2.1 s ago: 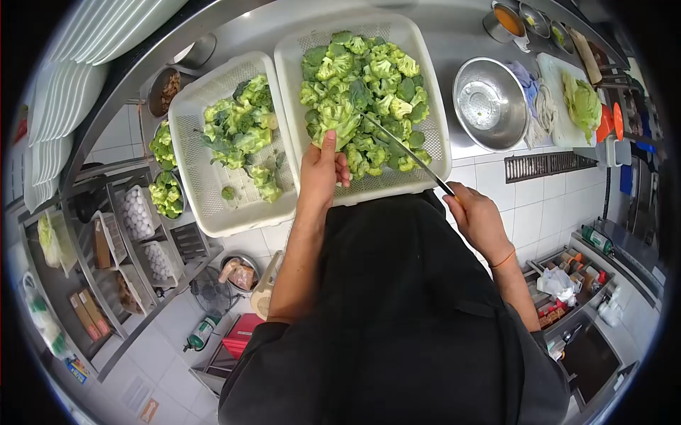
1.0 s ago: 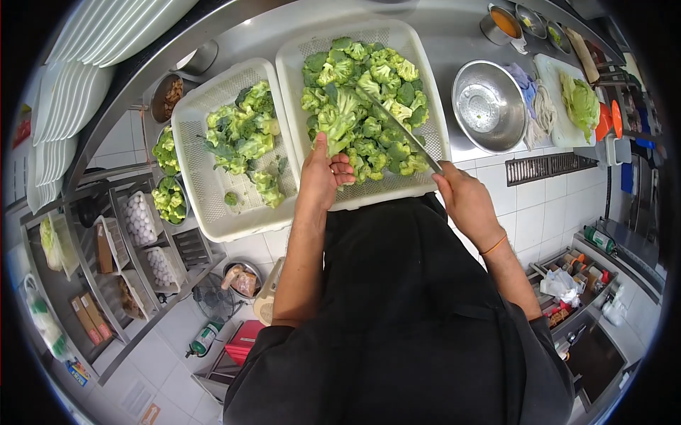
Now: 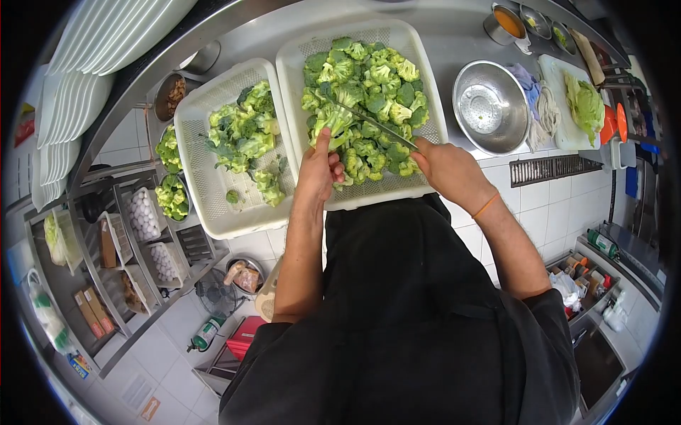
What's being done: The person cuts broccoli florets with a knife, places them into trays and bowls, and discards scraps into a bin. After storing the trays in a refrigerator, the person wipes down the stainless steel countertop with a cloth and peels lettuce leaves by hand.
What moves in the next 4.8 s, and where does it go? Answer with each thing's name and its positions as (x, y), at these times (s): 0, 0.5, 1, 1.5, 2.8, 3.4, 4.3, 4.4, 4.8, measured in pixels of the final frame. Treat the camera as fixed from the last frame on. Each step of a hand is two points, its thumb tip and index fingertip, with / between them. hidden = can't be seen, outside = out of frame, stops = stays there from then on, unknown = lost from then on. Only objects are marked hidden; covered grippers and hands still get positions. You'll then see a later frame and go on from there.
kitchen knife with orange handle: (385, 131) (373, 126) (404, 128) (404, 124) (401, 141) (389, 141) (361, 118) (358, 116) (404, 132)
large broccoli stalk: (332, 124) (336, 131) (225, 164) hidden hidden hidden hidden hidden hidden
left hand: (324, 127)/(331, 143) (333, 133)/(338, 148) (239, 168)/(220, 176) (399, 156)/(393, 139) (317, 113)/(324, 94) (337, 111)/(325, 102) (337, 112)/(329, 106) (335, 114)/(326, 109) (319, 114)/(311, 96)
right hand: (417, 155)/(425, 153) (384, 140)/(390, 139) (426, 158)/(435, 159) (421, 158)/(426, 174) (419, 167)/(429, 170) (420, 176)/(430, 173) (378, 138)/(385, 137) (377, 133)/(384, 133) (427, 163)/(432, 175)

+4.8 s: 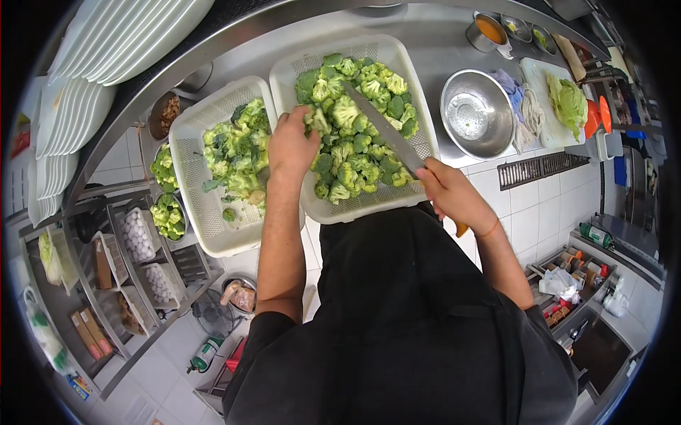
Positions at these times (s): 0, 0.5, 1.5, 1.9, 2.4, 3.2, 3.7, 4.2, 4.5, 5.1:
kitchen knife with orange handle: (398, 143) (441, 146) (327, 155) (281, 189) (321, 175) (459, 161) (554, 157) (549, 107) (551, 114) (551, 114)
left hand: (314, 129)/(307, 112) (344, 100)/(340, 77) (256, 145)/(249, 143) (229, 191)/(225, 190) (206, 215)/(199, 213) (383, 134)/(370, 111) (371, 120)/(342, 103) (399, 180)/(378, 168) (380, 220)/(356, 214) (353, 211)/(362, 206)
right hand: (421, 172)/(426, 182) (457, 179)/(459, 189) (377, 190)/(365, 163) (317, 212)/(303, 186) (326, 192)/(323, 172) (468, 196)/(469, 183) (555, 180)/(552, 177) (554, 127)/(557, 121) (520, 145)/(515, 142) (403, 202)/(382, 208)

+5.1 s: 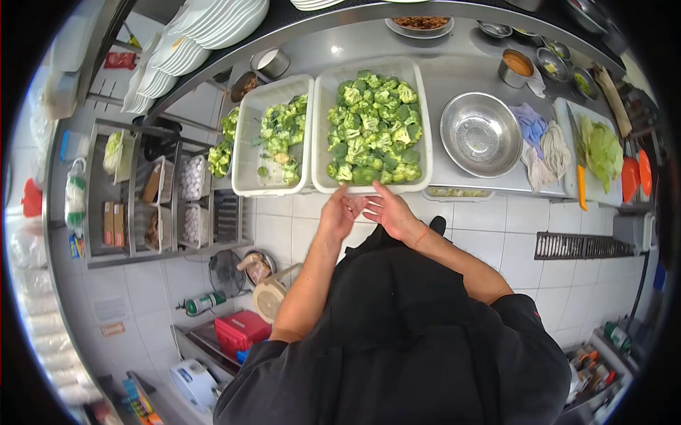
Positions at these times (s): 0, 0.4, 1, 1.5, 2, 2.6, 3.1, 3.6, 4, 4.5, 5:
white plastic basket of broccoli florets: (371, 125) (375, 144) (411, 284) (390, 243) (378, 198) (367, 195) stops
small steel bowl of broccoli: (220, 159) (220, 159) (220, 159) (220, 159) (220, 159) (220, 161) (219, 162) (188, 189) (180, 211) (173, 207) (193, 207)
small steel bowl of broccoli: (231, 124) (231, 124) (231, 124) (231, 124) (231, 124) (231, 124) (231, 124) (231, 124) (230, 127) (205, 155) (232, 217)
left hand: (342, 186)/(353, 187) (309, 220)/(321, 220) (323, 242)/(326, 244) (310, 251)/(309, 250) (289, 259)/(285, 255) (214, 177)/(220, 178) (216, 178)/(220, 176) (189, 205)/(192, 201) (183, 229)/(184, 226) (175, 226)/(176, 221) (182, 219)/(187, 214)
right hand: (378, 183)/(367, 191) (370, 202)/(369, 195) (403, 336)/(405, 330) (392, 285)/(389, 283) (376, 214)/(374, 217) (275, 225)/(280, 226) (214, 155)/(214, 153) (216, 206)/(214, 199) (233, 139)/(243, 141) (216, 164)/(220, 161) (265, 235)/(266, 227)

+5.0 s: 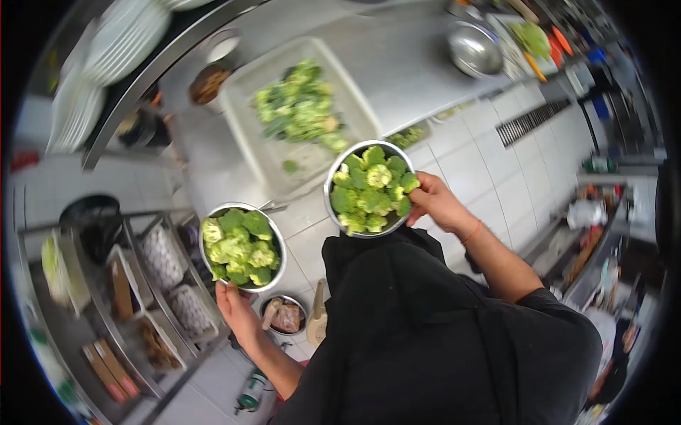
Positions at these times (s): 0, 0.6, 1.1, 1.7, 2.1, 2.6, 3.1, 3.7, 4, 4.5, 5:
white plastic basket for broccoli scraps: (300, 117) (300, 117) (300, 117) (300, 117) (300, 117) (300, 117) (302, 117) (399, 132) (514, 132) (581, 154) (601, 122)
small steel bowl of broccoli: (243, 248) (413, 171) (385, 145) hidden hidden hidden hidden hidden hidden hidden hidden
small steel bowl of broccoli: (371, 189) (449, 148) (420, 127) (423, 129) (419, 129) stops
left hand: (230, 283)/(232, 271) (390, 185)/(394, 181) (369, 154)/(364, 155) (363, 134)/(362, 132) (360, 131)/(361, 131) (368, 194)/(361, 192) (251, 200)/(253, 202) (372, 156)/(363, 133) (529, 139)/(523, 121) (583, 148)/(582, 140) (599, 118)/(597, 113)
right hand: (410, 194)/(398, 189) (461, 159)/(456, 159) (427, 135)/(425, 135) (428, 138)/(423, 143) (427, 140)/(425, 147) (446, 205)/(444, 208) (358, 141)/(355, 143) (481, 185)/(466, 176) (579, 191)/(582, 183) (583, 157)/(589, 148) (597, 148)/(601, 135)

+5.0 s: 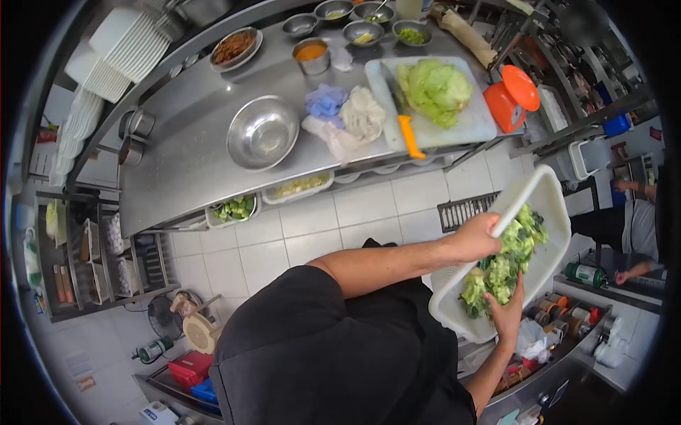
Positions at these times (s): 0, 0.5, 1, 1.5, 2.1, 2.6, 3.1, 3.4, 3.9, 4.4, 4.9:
white plastic basket for broccoli scraps: (502, 257) (576, 201) (575, 166) (577, 174) (575, 172) (580, 169) (585, 168) (579, 168) stops
leafy broccoli stem scrap: hidden hidden (591, 184) (609, 183) (608, 155) hidden hidden hidden hidden hidden hidden
handful of broccoli scraps: hidden hidden hidden hidden hidden (591, 148) (585, 147) (606, 146) (605, 145) hidden hidden
handful of broccoli scraps: hidden hidden hidden hidden hidden hidden hidden hidden (592, 151) (591, 154) (612, 156)
gray swing lid of trash bin: hidden hidden (607, 149) (607, 149) (610, 148) (613, 146) (613, 146) (613, 146) (613, 145) (620, 146) (628, 146)
left hand: (498, 247)/(505, 236) (581, 187)/(585, 180) (582, 147)/(582, 143) (581, 156)/(580, 153) (588, 155)/(585, 151) (589, 155)/(589, 152) stops
right hand: (489, 296)/(521, 274) (566, 224)/(577, 213) (589, 182)/(591, 181) (613, 179)/(611, 178) (613, 155)/(609, 155) (595, 154)/(593, 150) (583, 154)/(582, 145) (605, 146)/(603, 144) (608, 147)/(605, 147) (589, 159)/(588, 155) (611, 153)/(607, 152)

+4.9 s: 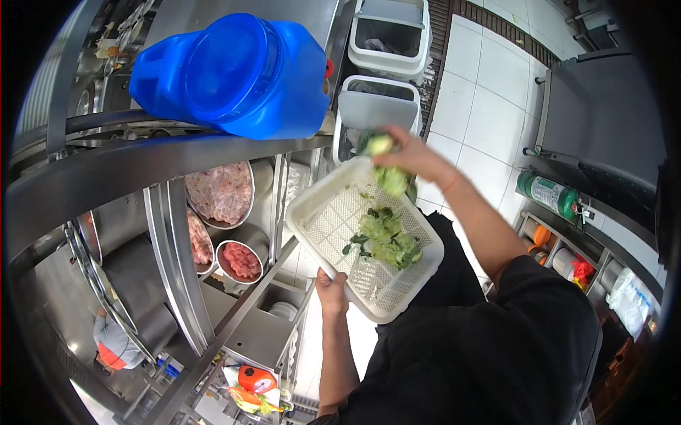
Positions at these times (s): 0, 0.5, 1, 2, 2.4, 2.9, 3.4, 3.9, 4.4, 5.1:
white plastic basket for broccoli scraps: (365, 238) (365, 236) (368, 232) (373, 229) (370, 241) (368, 256) (404, 248) (541, 31) outside outside
handful of broccoli scraps: (385, 161) (391, 46) (391, 46) hidden hidden hidden hidden hidden hidden hidden
handful of broccoli scraps: hidden hidden (404, 249) (416, 240) (394, 213) (380, 212) (393, 32) hidden hidden hidden
left hand: (345, 275)/(339, 259) (347, 272)/(342, 255) (349, 274)/(342, 258) (352, 267)/(344, 251) (355, 280)/(347, 267) (347, 282)/(341, 272) (383, 287)/(374, 280) (509, 67)/(479, 40) (476, 52)/(465, 58) outside
right hand: (375, 161)/(374, 133) (387, 102)/(380, 104) (376, 231)/(373, 205) (406, 224)/(409, 203) (386, 214)/(392, 190) (366, 200)/(369, 194) (406, 58)/(407, 61) (600, 99)/(579, 97) outside outside

